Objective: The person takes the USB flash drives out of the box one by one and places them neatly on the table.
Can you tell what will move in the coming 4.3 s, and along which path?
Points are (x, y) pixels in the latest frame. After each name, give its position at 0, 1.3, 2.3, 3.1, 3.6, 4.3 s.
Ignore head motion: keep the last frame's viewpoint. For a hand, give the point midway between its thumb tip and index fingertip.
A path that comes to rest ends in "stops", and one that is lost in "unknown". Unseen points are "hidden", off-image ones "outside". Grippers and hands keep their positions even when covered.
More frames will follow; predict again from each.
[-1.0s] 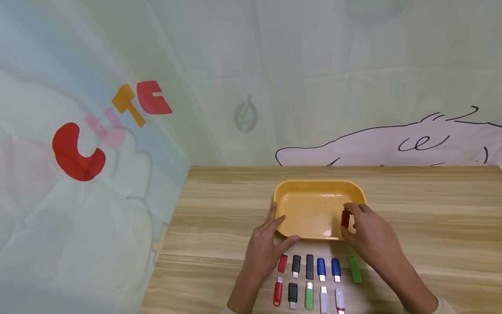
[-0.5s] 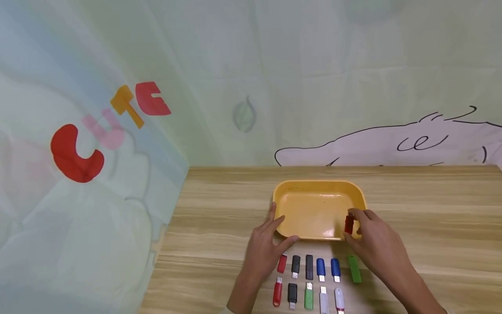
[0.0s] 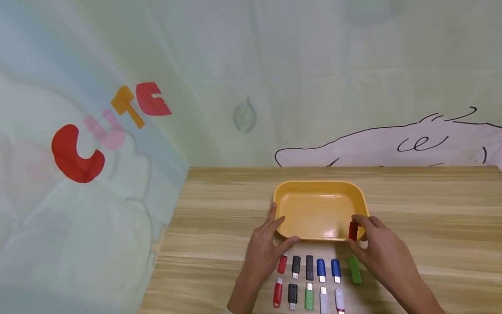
dark red USB flash drive: (353, 230) (363, 254) (367, 272) (363, 289) (362, 296) (362, 305)
right hand: (338, 230) (347, 252) (350, 269) (345, 288) (344, 299) (343, 309)

